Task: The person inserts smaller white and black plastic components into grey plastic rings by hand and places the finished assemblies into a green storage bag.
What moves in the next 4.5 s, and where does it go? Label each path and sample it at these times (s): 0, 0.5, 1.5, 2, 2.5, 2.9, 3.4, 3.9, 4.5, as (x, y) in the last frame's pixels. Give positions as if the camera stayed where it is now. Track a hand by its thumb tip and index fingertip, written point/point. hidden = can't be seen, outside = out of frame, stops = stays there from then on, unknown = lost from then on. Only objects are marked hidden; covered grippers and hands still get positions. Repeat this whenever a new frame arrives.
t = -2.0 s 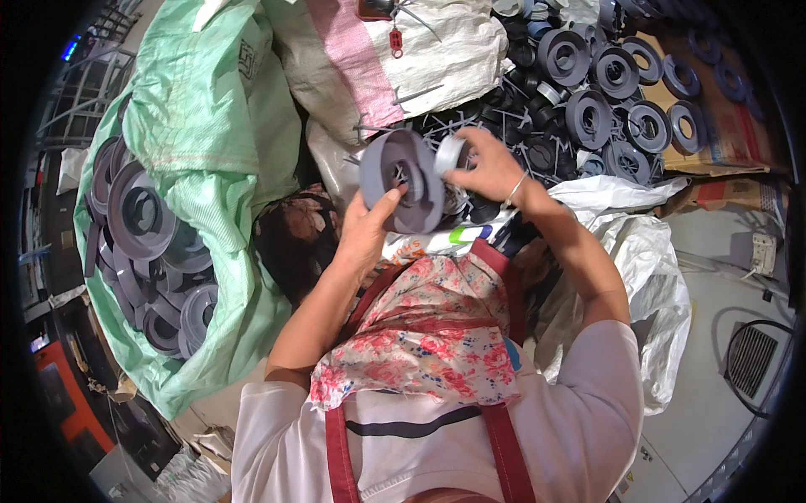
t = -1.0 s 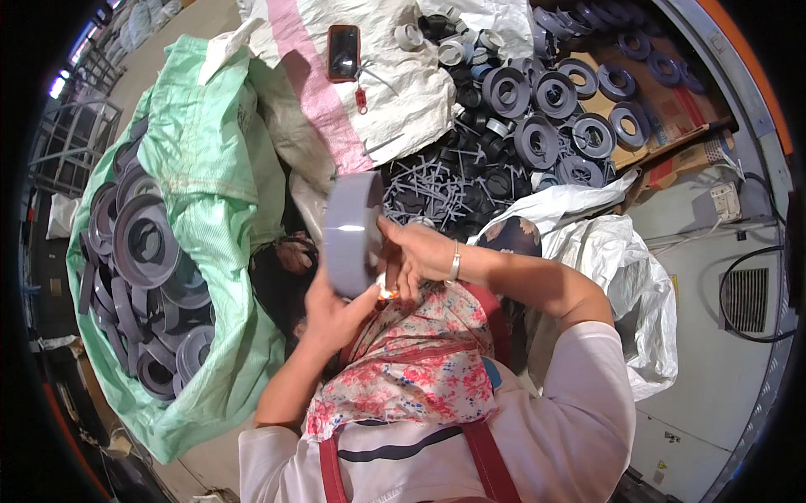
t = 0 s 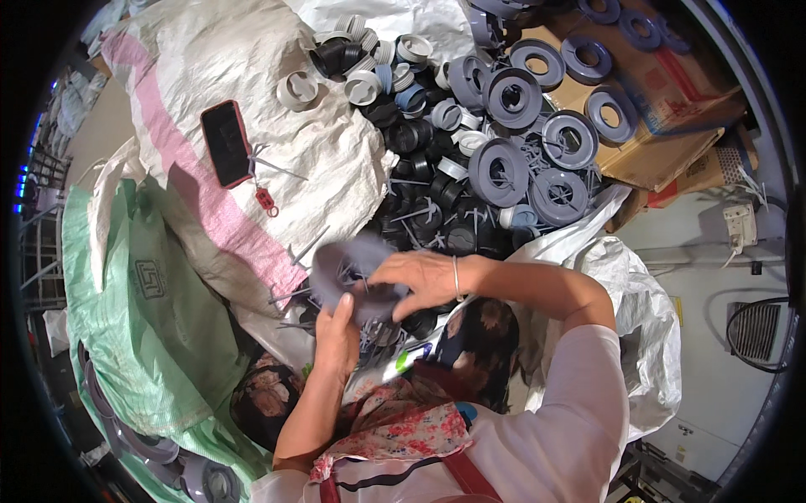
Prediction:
grey plastic ring: (356, 277) (357, 283) (319, 283) (306, 291) (312, 296) (285, 340) (277, 324) (262, 374) (266, 479)
white plastic insert: hidden hidden hidden hidden hidden hidden (447, 164) (454, 206) (300, 367)
grey plastic ring: (568, 140) (568, 140) (529, 143) (520, 149) (510, 156) (411, 241) (419, 270) stops
grey plastic ring: (467, 82) (481, 86) (405, 309) stops
left hand: (347, 300)/(349, 287) (341, 317)/(341, 308) (305, 318)/(304, 310) (301, 318)/(300, 311) (306, 317)/(308, 310) (303, 328)/(292, 317) (298, 329)/(288, 320) (298, 344)/(287, 334) (284, 414)/(276, 391)
right hand: (398, 270)/(386, 236) (466, 118)/(485, 96) (541, 148)/(544, 133) (531, 143)/(528, 120) (521, 167)/(524, 159) (434, 280)/(437, 250) (443, 179)/(458, 154) (449, 228)/(464, 208) (323, 394)/(309, 365)

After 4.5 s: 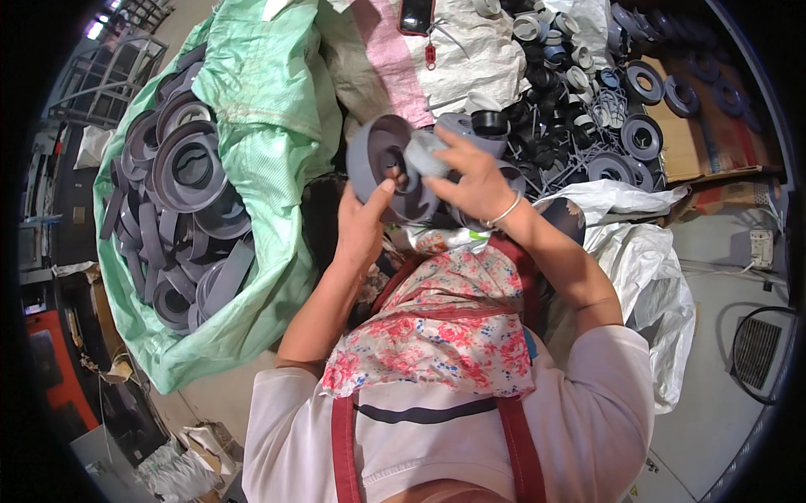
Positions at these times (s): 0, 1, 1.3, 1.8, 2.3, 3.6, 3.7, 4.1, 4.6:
grey plastic ring: (390, 167) (399, 187) (240, 138) hidden hidden hidden hidden hidden hidden
white plastic insert: (426, 153) (413, 188) hidden hidden hidden hidden hidden hidden hidden
grey plastic ring: (469, 132) (469, 132) (469, 132) (461, 137) (439, 147) (118, 55) (123, 83) hidden hidden
white plastic insert: hidden (481, 121) (481, 121) (492, 110) (470, 136) hidden hidden hidden hidden
grey plastic ring: (457, 194) (457, 194) (457, 194) (457, 194) (457, 194) (457, 194) (457, 194) (402, 181) (416, 191)
black plastic insert: hidden hidden hidden hidden hidden hidden hidden (507, 132) (429, 192)
left hand: (388, 182)/(384, 169) (399, 216)/(394, 193) (303, 212)/(239, 179) (464, 160)/(479, 132) (438, 145)/(441, 136) (323, 117)/(271, 79) (416, 159)/(400, 134) (425, 198)/(416, 169) (401, 186)/(413, 183)
right hand: (433, 185)/(432, 157) (418, 204)/(430, 180) (433, 160)/(442, 186) (480, 121)/(487, 119) (468, 165)/(473, 154) (509, 131)/(520, 100) (522, 140)/(527, 106) (501, 145)/(513, 119) (440, 214)/(423, 167)

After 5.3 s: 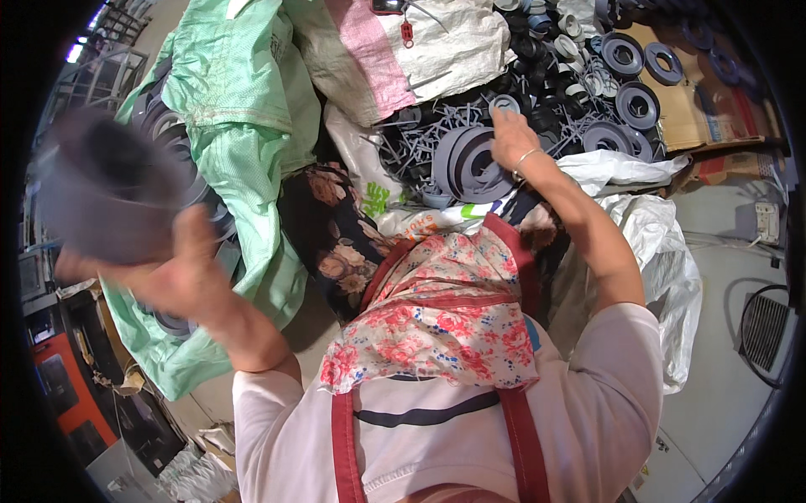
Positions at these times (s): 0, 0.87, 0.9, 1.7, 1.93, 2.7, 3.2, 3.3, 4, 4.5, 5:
grey plastic ring: (481, 165) (377, 123) (387, 127) (389, 155) (381, 158) (188, 242) stops
pale grey plastic insert: (504, 107) (456, 96) (443, 100) (408, 155) (406, 162) (253, 215) (187, 247) (187, 247) (187, 247) hidden hidden
grey plastic ring: (446, 161) (446, 161) (446, 161) (446, 161) (446, 161) (408, 144) (425, 137) (417, 139) (331, 135) hidden hidden
black plastic insert: hidden hidden hidden hidden hidden hidden (437, 142) (429, 140) (359, 139) hidden hidden
grey plastic ring: (606, 141) (606, 141) (606, 141) (606, 141) (606, 141) (606, 141) (606, 141) (606, 141) (606, 141) (606, 141) (567, 126)
grey plastic ring: (637, 143) (637, 143) (637, 143) (637, 143) (637, 143) (637, 143) (637, 143) (637, 143) (637, 143) (630, 140) (597, 110)
left hand: (183, 219)/(109, 222) (377, 131)/(376, 128) (382, 135)/(384, 131) (395, 179)/(393, 162) (402, 205)/(382, 171) (384, 142)/(397, 147) (393, 140)/(411, 139) (391, 147)/(407, 141) (352, 202)/(331, 169) (273, 154)/(246, 121) (466, 139)/(452, 127)
right hand: (490, 143)/(489, 121) (462, 120)/(472, 86) (446, 126)/(457, 88) (412, 149)/(426, 179) (417, 139)/(409, 197) (483, 104)/(503, 92) (442, 124)/(447, 114) (427, 156)/(429, 115) (424, 168)/(432, 190) (612, 135)/(625, 139) (578, 117)/(583, 117)

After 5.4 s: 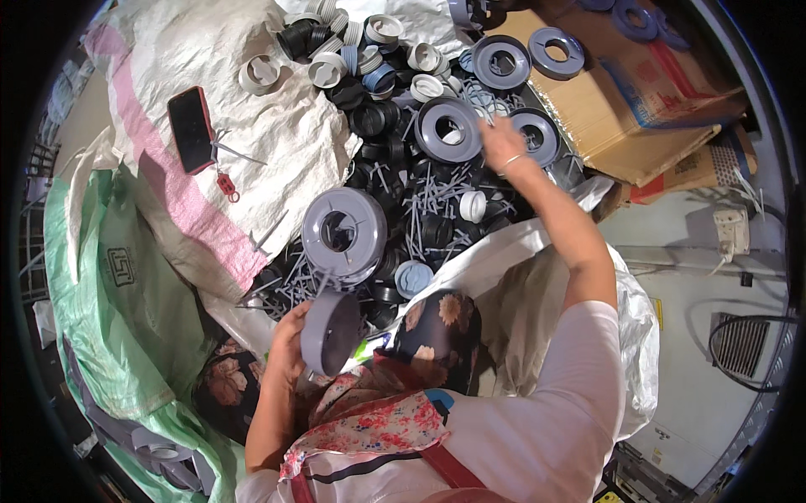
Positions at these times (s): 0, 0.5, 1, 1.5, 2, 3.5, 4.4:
grey plastic ring: (331, 332) (299, 338) (241, 312) (247, 313) (241, 310) (231, 320) (270, 426)
black plastic insert: hidden hidden hidden hidden hidden (365, 160) (287, 399)
grey plastic ring: (533, 136) (533, 136) (425, 234) (311, 324) stops
grey plastic ring: (500, 62) (505, 72) (459, 85) (459, 85) hidden hidden hidden
left hand: (303, 319)/(322, 302) (271, 342)/(280, 330) (229, 329)/(232, 313) (243, 332)/(244, 315) (244, 329)/(240, 311) (245, 323)/(237, 310) (267, 419)/(271, 392)
right hand: (485, 147)/(481, 123) (516, 110)/(502, 93) (441, 175)/(411, 153) (421, 113)/(414, 94) (424, 112)/(422, 101) (369, 203)/(375, 171) (308, 410)/(260, 386)

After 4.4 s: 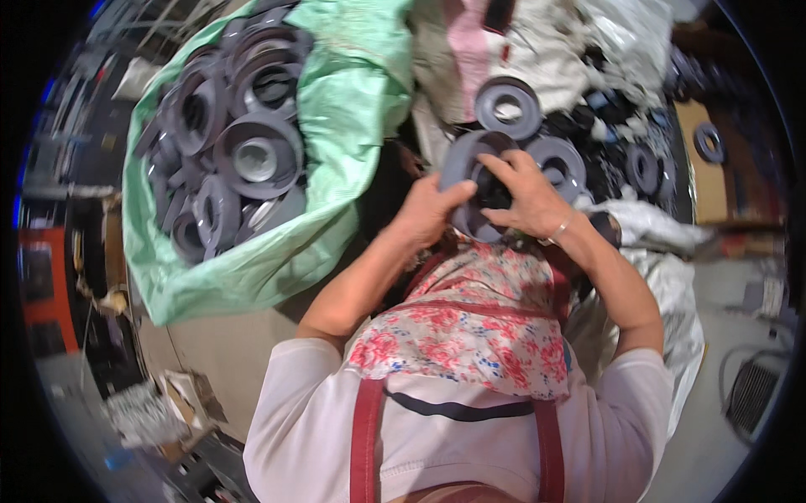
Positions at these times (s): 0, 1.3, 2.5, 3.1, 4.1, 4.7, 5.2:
grey plastic ring: (481, 185) (408, 120) (223, 88) (210, 105) hidden hidden hidden
black plastic insert: (494, 186) hidden (224, 89) (210, 104) hidden hidden hidden
left hand: (472, 184)/(477, 175) (413, 204)/(375, 101) (210, 99)/(216, 82) (213, 134)/(209, 106) (236, 153)/(230, 103) (225, 150)/(202, 135) (209, 262)/(193, 263)
right hand: (494, 212)/(486, 157) (460, 149)/(435, 138) (401, 181)/(403, 172) (379, 157)/(379, 141) (220, 77)/(244, 76) (303, 166)/(310, 160) (323, 139)/(329, 123)

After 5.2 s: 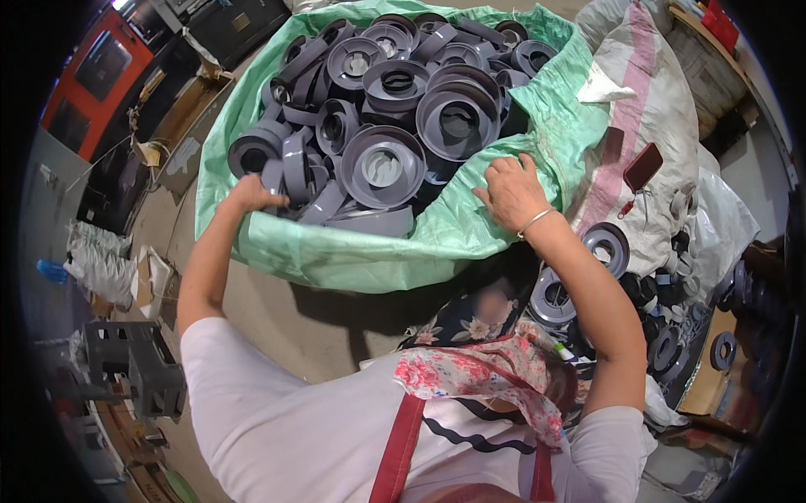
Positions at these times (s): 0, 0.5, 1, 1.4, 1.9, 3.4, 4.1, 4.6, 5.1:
grey plastic ring: (610, 317) (610, 317) (610, 317) (610, 317) (610, 317) (610, 317) (604, 317) (632, 303) (632, 303)
grey plastic ring: (603, 250) (603, 250) (603, 250) (590, 252) (603, 279) (582, 314) (654, 132) hidden hidden
black plastic insert: hidden hidden (625, 281) (618, 281) (598, 282) (573, 317) hidden hidden hidden
grey plastic ring: (554, 296) (554, 296) (554, 296) (554, 296) (554, 296) (554, 296) (554, 296) (549, 262) (574, 282)
black plastic insert: hidden hidden hidden hidden hidden hidden hidden (639, 287) (599, 291)
left hand: (285, 207)/(265, 195) (416, 240)/(413, 239) (569, 296)/(566, 286) (567, 253)/(561, 254) (588, 282)/(590, 274) (569, 304)/(569, 301) (579, 289)/(612, 223) (580, 266)/(570, 253) (591, 281)/(590, 281)
right hand: (477, 193)/(489, 183) (643, 220)/(629, 237) (620, 288)/(625, 290) (608, 284)/(626, 281) (586, 298)/(611, 268) (567, 333)/(575, 301) (601, 322)/(618, 318) (640, 286)/(644, 276) (590, 303)/(608, 279)

